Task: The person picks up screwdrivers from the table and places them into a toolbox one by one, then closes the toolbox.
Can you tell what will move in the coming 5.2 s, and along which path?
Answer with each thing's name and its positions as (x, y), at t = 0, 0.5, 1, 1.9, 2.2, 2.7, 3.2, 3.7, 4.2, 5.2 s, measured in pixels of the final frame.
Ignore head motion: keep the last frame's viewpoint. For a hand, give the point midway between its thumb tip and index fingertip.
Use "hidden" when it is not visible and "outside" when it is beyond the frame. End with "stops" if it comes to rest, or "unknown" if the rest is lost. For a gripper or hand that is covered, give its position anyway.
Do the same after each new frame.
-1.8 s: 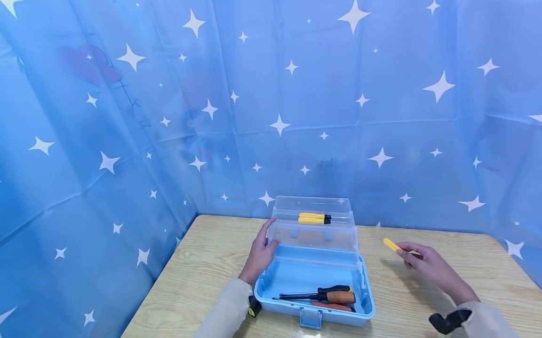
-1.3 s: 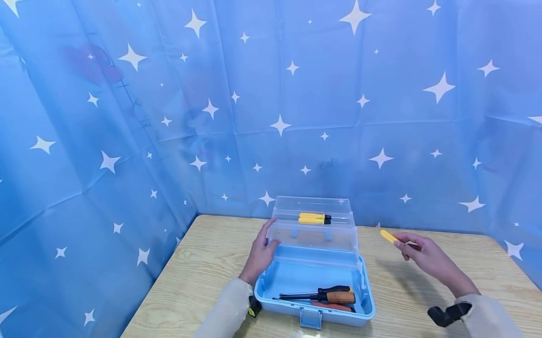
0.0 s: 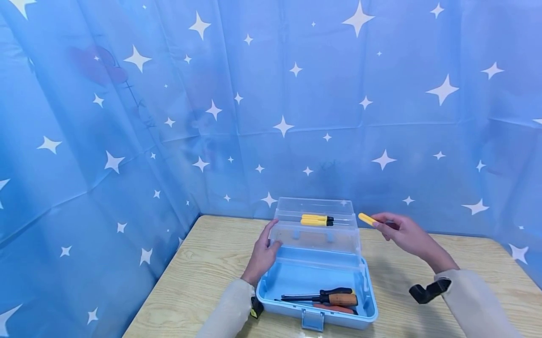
small yellow-handled screwdriver: (373, 223) (358, 217) (345, 212) (322, 212) (318, 213) (315, 214) stops
right hand: (378, 223) (363, 218) (350, 213) (328, 213) (323, 214) (320, 215) (319, 219) (319, 221) stops

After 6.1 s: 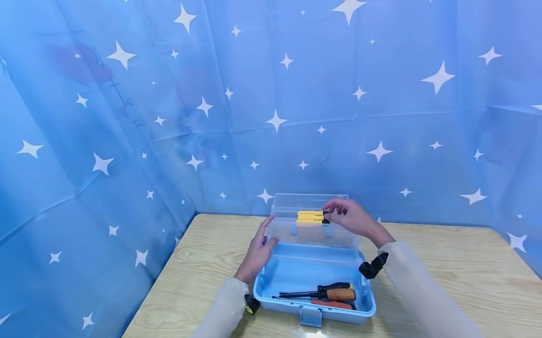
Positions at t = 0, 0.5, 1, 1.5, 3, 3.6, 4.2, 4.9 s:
blue toolbox with clear lid: (313, 265) (313, 265) (313, 265) (312, 265) (313, 261) (313, 256) stops
left hand: (281, 226) (267, 217) (265, 217) (265, 212) unknown
right hand: (331, 214) (360, 206) (367, 225) unknown

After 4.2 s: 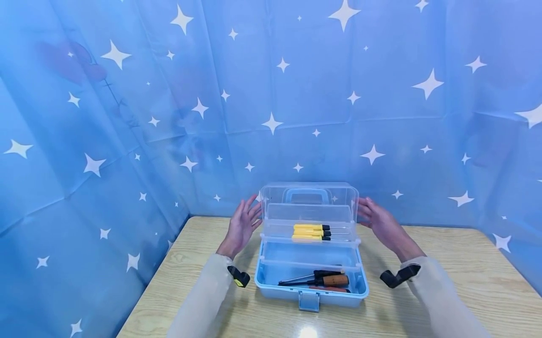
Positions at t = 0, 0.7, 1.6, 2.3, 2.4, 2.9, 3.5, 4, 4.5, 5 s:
blue toolbox with clear lid: (310, 253) (311, 253) (311, 260) (311, 263) stops
left hand: (256, 199) (254, 204) (254, 216) (252, 229) (253, 232) (254, 240) (254, 243) (258, 237) (279, 230) (298, 233)
right hand: (368, 198) (374, 212) (373, 212) (376, 234) (376, 238) (376, 251) (375, 258) (371, 254) (343, 258) (316, 279)

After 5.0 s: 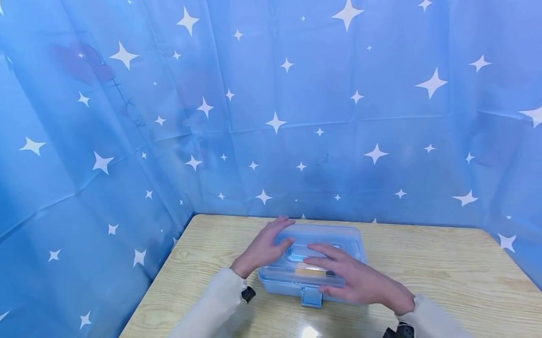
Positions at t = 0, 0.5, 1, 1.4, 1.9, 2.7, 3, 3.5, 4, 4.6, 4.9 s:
right hand: (319, 276) (311, 294) (311, 306) (311, 307) (311, 314) (313, 294) (311, 286) (311, 283) (314, 293) stops

